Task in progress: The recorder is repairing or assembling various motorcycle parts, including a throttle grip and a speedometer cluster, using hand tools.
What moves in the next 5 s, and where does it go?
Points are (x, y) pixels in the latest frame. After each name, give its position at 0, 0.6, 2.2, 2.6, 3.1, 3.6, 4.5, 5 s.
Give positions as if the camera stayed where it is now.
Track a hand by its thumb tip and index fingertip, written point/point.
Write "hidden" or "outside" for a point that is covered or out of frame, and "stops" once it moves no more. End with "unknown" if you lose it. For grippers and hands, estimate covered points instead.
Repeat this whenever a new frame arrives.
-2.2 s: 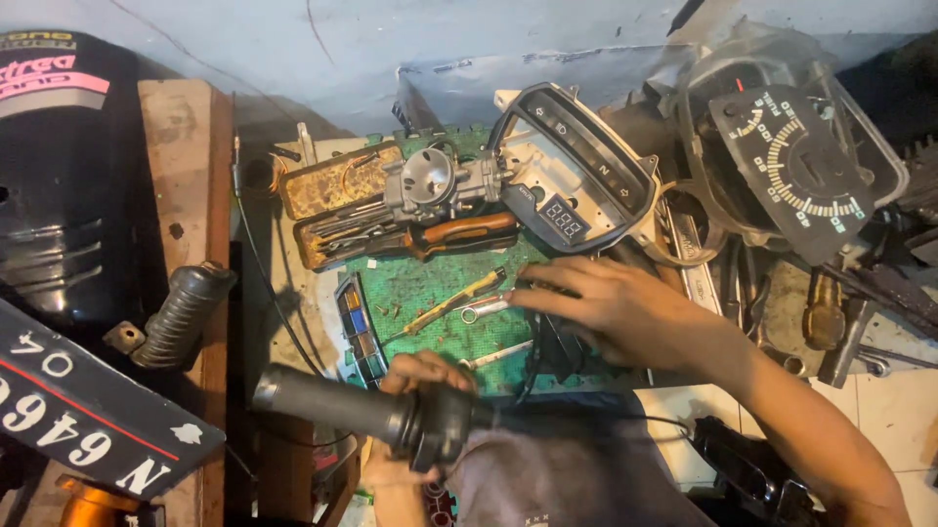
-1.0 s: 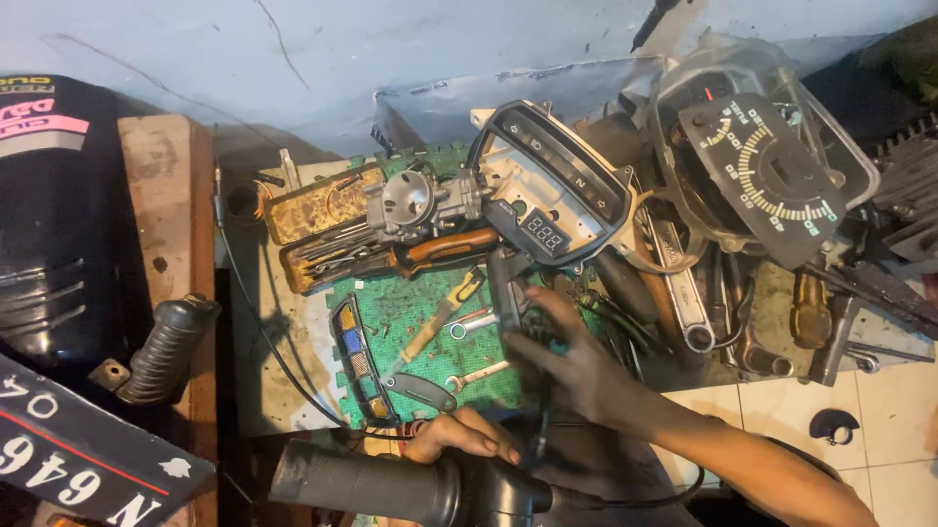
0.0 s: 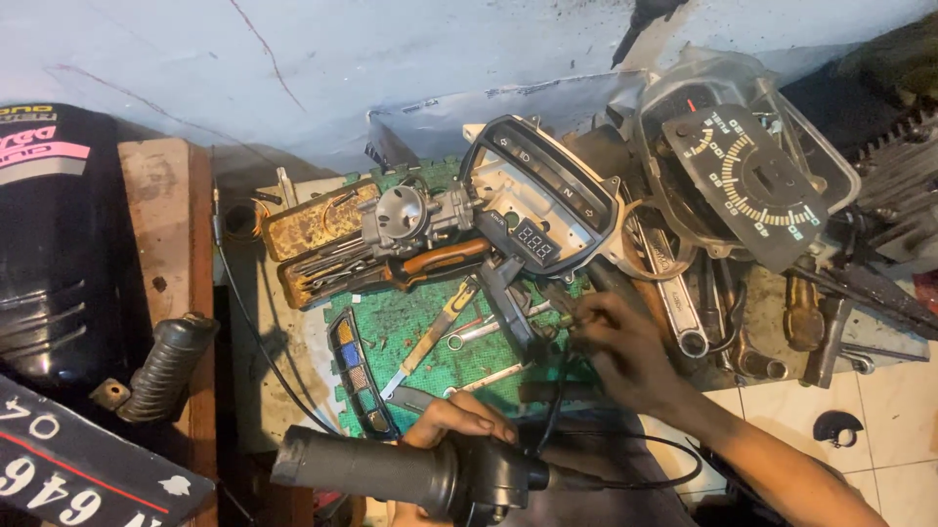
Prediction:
black throttle grip with switch housing and cable: (407, 473) (386, 444) (489, 356) (476, 356) (377, 361) (315, 407) (282, 445) (321, 487)
black hot glue gun: (513, 312) (531, 310) hidden (869, 309) (860, 271) (845, 266) stops
green and black handled pliers: (606, 322) (606, 322) (606, 322) (606, 322) (606, 322) (606, 322) (592, 313) (584, 308)
left hand: (453, 492)/(484, 428) (452, 498)/(462, 397) (571, 425)/(548, 323) (543, 432)/(533, 331) (439, 417)/(437, 335) (390, 471)/(396, 366) (348, 505)/(367, 408) (389, 470)/(420, 468)
right hand: (591, 344)/(575, 330) (556, 358)/(564, 317) unknown

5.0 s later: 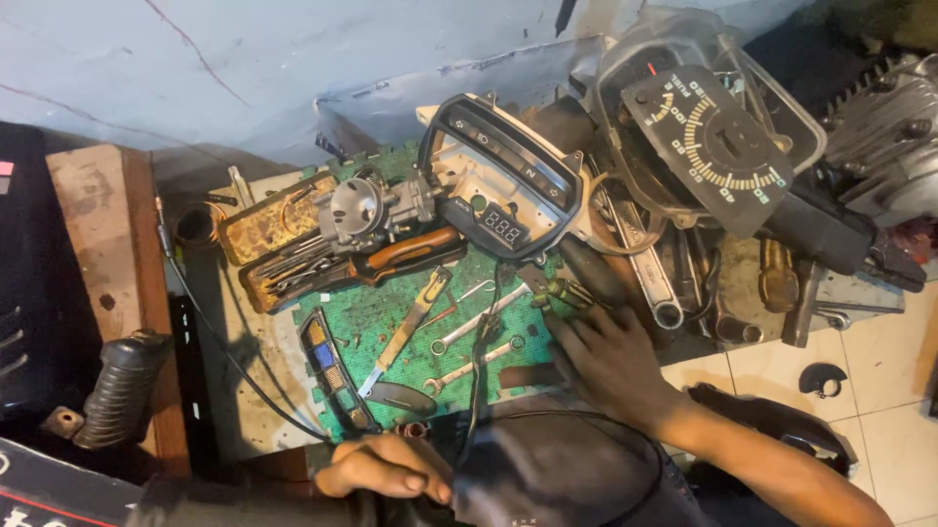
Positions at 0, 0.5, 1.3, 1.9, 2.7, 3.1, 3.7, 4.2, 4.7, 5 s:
black throttle grip with switch housing and cable: (293, 514) (289, 497) outside (377, 504) (352, 506) (368, 495) (375, 484) (371, 479) (382, 470) (393, 467)
green and black handled pliers: (564, 297) (598, 304) (621, 263) (615, 268) stops
yellow utility knife: (410, 325) (410, 325) (410, 325) (403, 342) (412, 282) (428, 273) stops
left hand: (366, 488)/(398, 483) (341, 476)/(377, 453) (445, 502)/(483, 476) outside/(441, 446) outside/(419, 453) outside/(434, 445) outside/(435, 437) outside/(437, 437) (450, 513)/(450, 424) (452, 502)/(456, 422)
right hand: (555, 356)/(554, 315) (639, 343)/(638, 308) (633, 317)/(624, 286) (453, 321)/(405, 298) (477, 298)/(447, 276) (441, 322)/(409, 308) (400, 351)/(369, 341) (382, 341)/(360, 330) (398, 346)/(367, 332) (554, 237)/(525, 221)

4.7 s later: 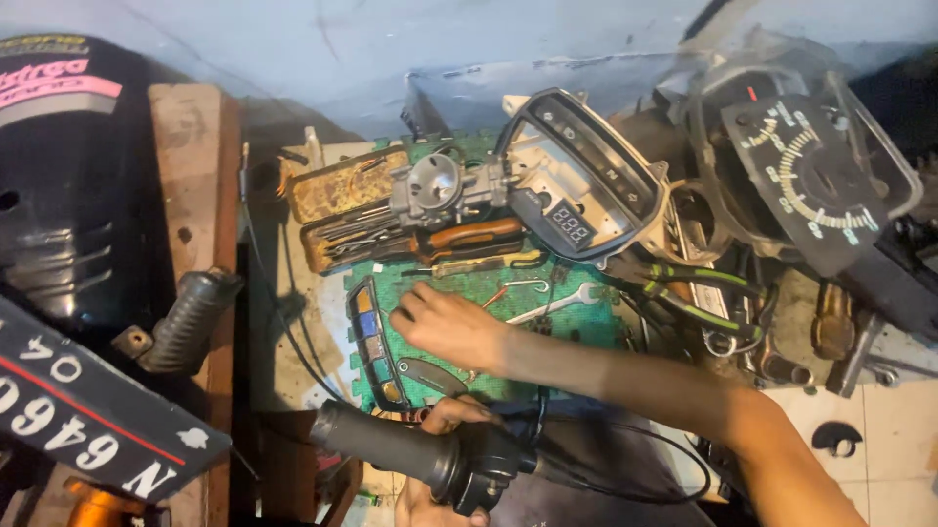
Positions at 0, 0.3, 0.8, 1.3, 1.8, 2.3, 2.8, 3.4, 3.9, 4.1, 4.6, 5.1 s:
black throttle grip with switch housing and cable: (418, 452) (426, 452) (444, 440) (392, 453) (387, 445) (405, 433) (413, 452) (380, 414) (348, 375) (372, 386) (404, 407) (411, 411)
speedometer cluster with digital display: (582, 176) (582, 176) (582, 176) (582, 176) (582, 176) (582, 176) (582, 176) (582, 176) (582, 176) (582, 176) (578, 171) (568, 153)
left hand: (485, 507)/(486, 418) (482, 496)/(490, 418) (474, 456)/(505, 413) (456, 496)/(441, 404) (447, 493)/(446, 401) (445, 498)/(473, 411) (463, 518)/(472, 421) (449, 457)/(439, 373) (419, 409)/(404, 329) (428, 447)/(438, 353) (444, 479)/(467, 388) (447, 478)/(472, 392)
right hand: (438, 333)/(410, 314) (636, 250)/(610, 230) (845, 69)/(845, 47) (463, 357)/(423, 330) (454, 299)/(425, 271) (826, 124)/(826, 87) (546, 374)/(511, 345) (617, 293)/(610, 277) (844, 168)/(846, 149) (832, 168)/(831, 144) (633, 248)/(619, 228) (625, 214)/(610, 173)

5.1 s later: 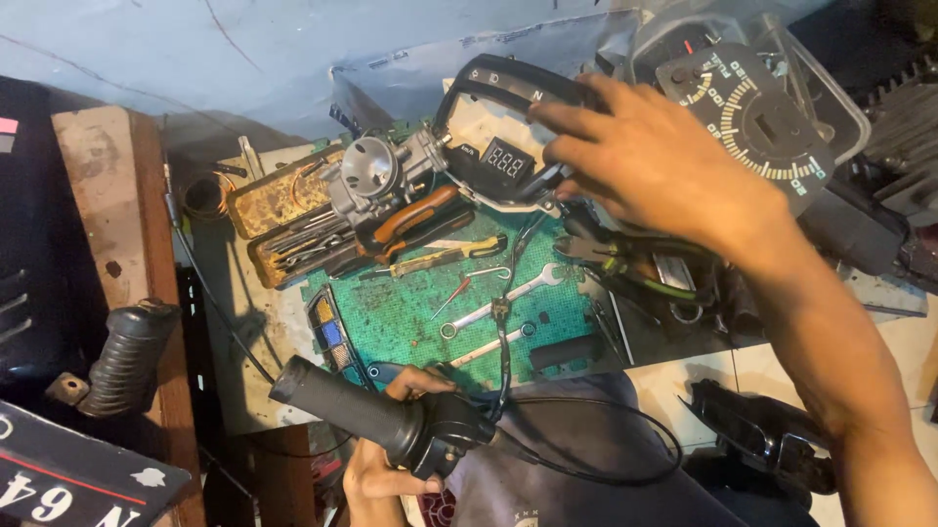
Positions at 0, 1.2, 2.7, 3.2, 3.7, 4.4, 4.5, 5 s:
black throttle grip with switch housing and cable: (381, 419) (390, 415) (382, 411) (384, 409) (380, 402) (381, 396) stops
speedometer cluster with digital display: (510, 132) (492, 112) (509, 139) stops
left hand: (423, 482)/(444, 389) (437, 479)/(450, 387) (442, 467)/(445, 372) (442, 468)/(448, 372) (443, 462)/(445, 362) (440, 449)/(440, 355) stops
right hand: (573, 189)/(552, 148) (558, 181)/(579, 120) (578, 221)/(561, 190) (566, 292)/(553, 265) (551, 270)/(534, 237) (542, 261)/(528, 227) (543, 263)/(525, 225) (536, 296)/(542, 268)

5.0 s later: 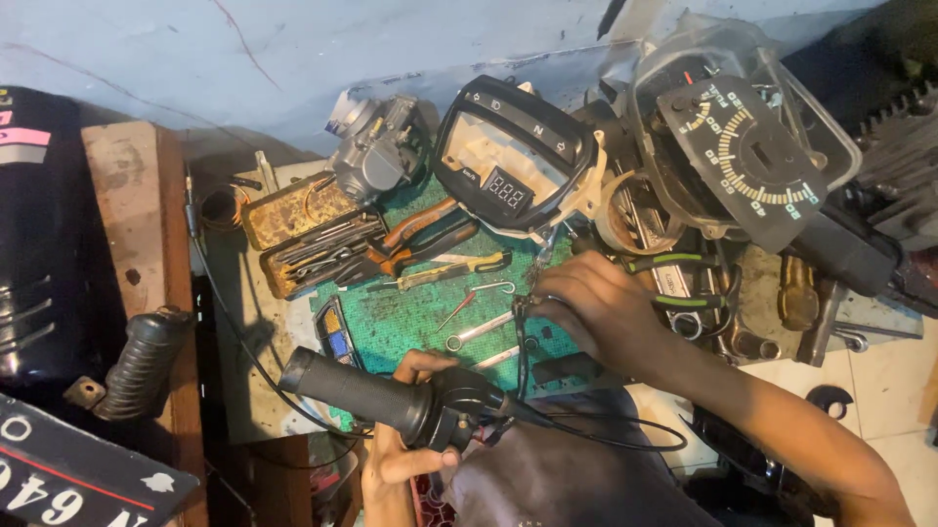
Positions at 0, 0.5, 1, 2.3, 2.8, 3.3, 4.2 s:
black throttle grip with switch housing and cable: (388, 400) (386, 392) (384, 350) (399, 335) (370, 365) (357, 435) (313, 474)
small metal screw: hidden hidden (502, 295) (507, 315) (648, 234) (786, 155) hidden
left hand: (443, 456)/(448, 364) (454, 445)/(450, 356) (466, 389)/(445, 314) (462, 360)/(456, 286) (446, 390)/(425, 320) (420, 475)/(421, 381) (354, 518)/(394, 436)
right hand: (539, 310)/(545, 283) (534, 318)/(550, 288) (516, 307)/(506, 282) (519, 323)/(516, 296) (806, 175)/(812, 167) (803, 173)/(816, 159) (520, 369)/(504, 354)

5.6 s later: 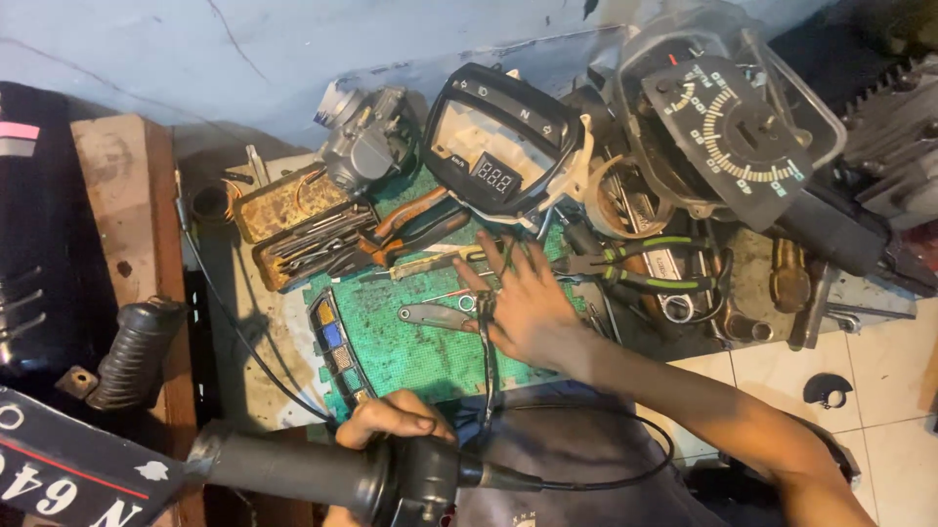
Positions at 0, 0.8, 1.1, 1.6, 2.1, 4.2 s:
black throttle grip with switch housing and cable: (330, 474) (345, 453) (344, 449) (353, 437) (340, 397) hidden
yellow utility knife: (432, 263) (422, 284) stops
larger silver combination wrench: (469, 303) (476, 312) (473, 313) (478, 314) (515, 294) (515, 294)
left hand: (365, 494)/(417, 429) (433, 493)/(439, 407) (427, 492)/(435, 402) (412, 496)/(443, 390) (410, 447)/(412, 344) unknown
right hand: (478, 326)/(458, 260) (463, 292)/(495, 214) (475, 328)/(459, 268) (484, 327)/(471, 259) (551, 354)/(572, 296) (555, 164)/(518, 114)

